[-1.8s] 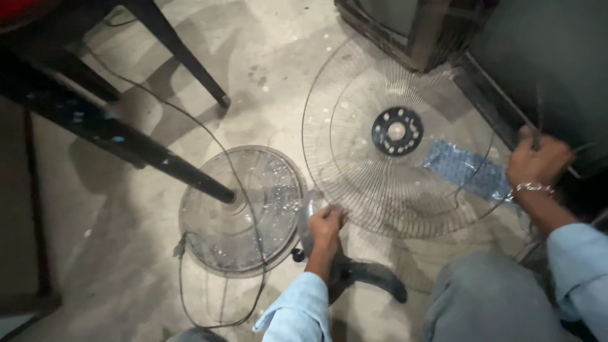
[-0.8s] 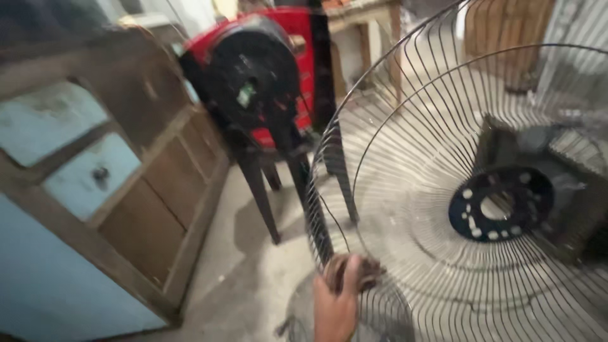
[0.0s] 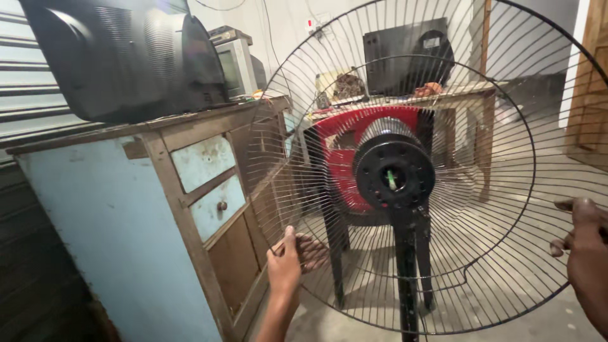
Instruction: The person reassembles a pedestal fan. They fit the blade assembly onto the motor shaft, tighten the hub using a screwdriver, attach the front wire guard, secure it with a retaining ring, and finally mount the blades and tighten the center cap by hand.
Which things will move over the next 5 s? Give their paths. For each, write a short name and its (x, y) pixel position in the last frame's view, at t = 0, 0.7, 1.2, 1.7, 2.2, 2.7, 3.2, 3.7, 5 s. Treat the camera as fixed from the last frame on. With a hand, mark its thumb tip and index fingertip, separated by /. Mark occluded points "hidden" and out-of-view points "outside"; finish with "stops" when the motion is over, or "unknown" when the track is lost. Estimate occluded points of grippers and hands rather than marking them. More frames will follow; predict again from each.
left hand: (289, 229)/(309, 240) (299, 210)/(315, 220) (297, 209)/(313, 219) (302, 208)/(318, 217) (295, 204)/(298, 204) (364, 206)/(342, 178) (403, 181)/(390, 166) (391, 183)/(384, 169) (388, 193)/(380, 179)
right hand: (587, 199)/(558, 210) (550, 199)/(534, 204) (542, 197)/(528, 203) (534, 198)/(525, 202) (531, 203)/(524, 211) (530, 192)/(512, 194) (537, 178)/(517, 187) (533, 177)/(515, 185) (514, 181)/(544, 136)

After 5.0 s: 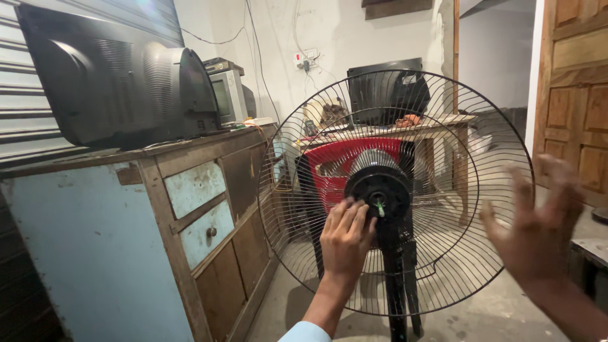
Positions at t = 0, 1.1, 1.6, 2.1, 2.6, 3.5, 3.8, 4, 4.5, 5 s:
round black wire fan guard: (382, 196) (370, 213) (428, 307) outside outside outside outside outside stops
left hand: (372, 218)/(364, 205) (312, 215)/(242, 204) (298, 298)/(288, 291) outside outside outside outside outside (372, 233)/(361, 198) (382, 215)/(379, 181)
right hand: (488, 207)/(511, 165) (506, 204)/(494, 213) (562, 271)/(557, 283) outside outside outside outside outside (405, 221)/(438, 168) (385, 219)/(392, 151)

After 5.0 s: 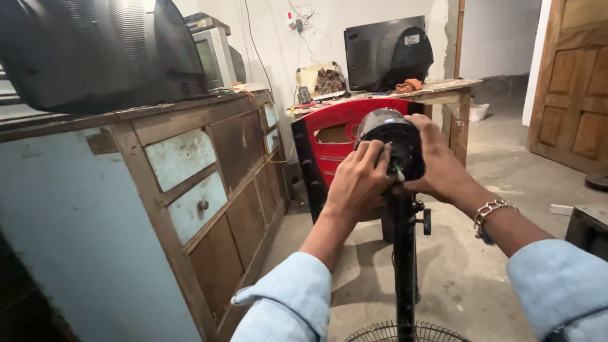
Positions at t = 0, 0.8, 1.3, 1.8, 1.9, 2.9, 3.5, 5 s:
black plastic guard lock nut: (393, 163) (378, 168) (374, 164) (374, 167) (373, 166) (368, 164) stops
left hand: (391, 181)/(388, 146) (399, 166)/(375, 152) (399, 164)/(367, 164) (395, 167)/(364, 169) (394, 166)/(364, 168) (387, 148)/(371, 173) (380, 174)/(374, 143) (390, 171)/(364, 150)
right hand: (394, 186)/(404, 112) (390, 182)/(401, 120) (390, 172)/(400, 121) (393, 173)/(399, 121) (393, 172)/(399, 121) (394, 176)/(397, 122) (383, 187)/(395, 123) (381, 183)/(396, 124)

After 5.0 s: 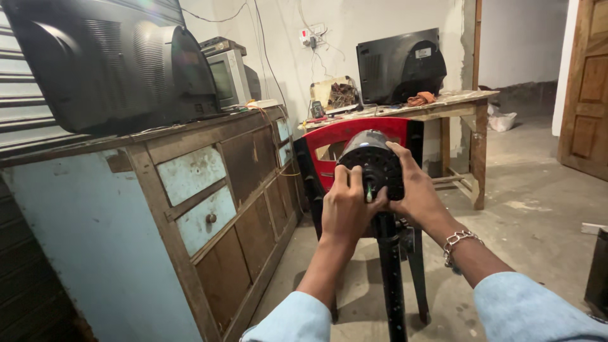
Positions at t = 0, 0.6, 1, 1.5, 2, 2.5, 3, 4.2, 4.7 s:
left hand: (385, 190)/(359, 169) (384, 196)/(362, 172) (387, 197)/(370, 166) (382, 194)/(382, 163) (380, 192)/(364, 169) (372, 205)/(373, 161) (370, 202)/(375, 164) (365, 209)/(384, 160) (363, 213)/(360, 142)

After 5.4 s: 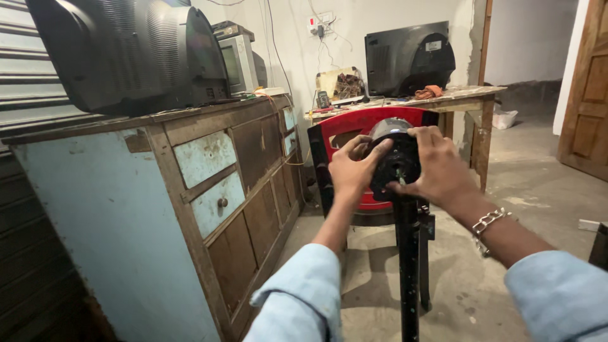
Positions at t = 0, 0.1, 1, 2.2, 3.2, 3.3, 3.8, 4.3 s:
left hand: (396, 135)/(373, 126) (399, 136)/(375, 127) (404, 143)/(379, 132) (394, 141)/(394, 139) (374, 152)/(367, 145) (374, 153)/(367, 145) (374, 151)/(367, 143) (376, 148)/(368, 140)
right hand: (388, 187)/(410, 129) (382, 186)/(412, 133) (378, 181)/(414, 134) (410, 167)/(412, 131) (387, 190)/(398, 146) (392, 191)/(394, 148) (393, 185)/(392, 152) (399, 184)/(391, 150)

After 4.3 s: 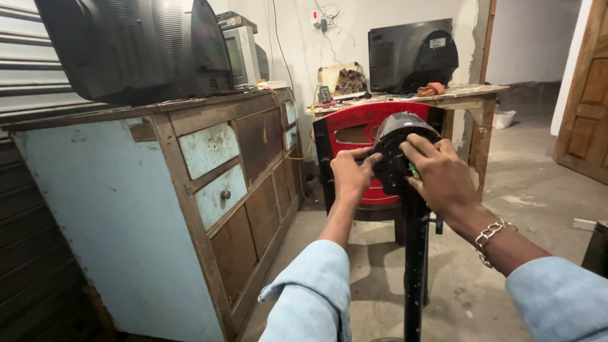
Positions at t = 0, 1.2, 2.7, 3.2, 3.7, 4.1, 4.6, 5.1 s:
left hand: (388, 143)/(380, 135) (420, 155)/(390, 157) (416, 162)/(404, 149) (408, 167)/(409, 143) (410, 165)/(426, 137) (417, 170)/(436, 134) (415, 166)/(423, 134) (411, 156)/(424, 136)
right hand: (409, 180)/(402, 145) (430, 165)/(436, 145) (430, 168)/(437, 154) stops

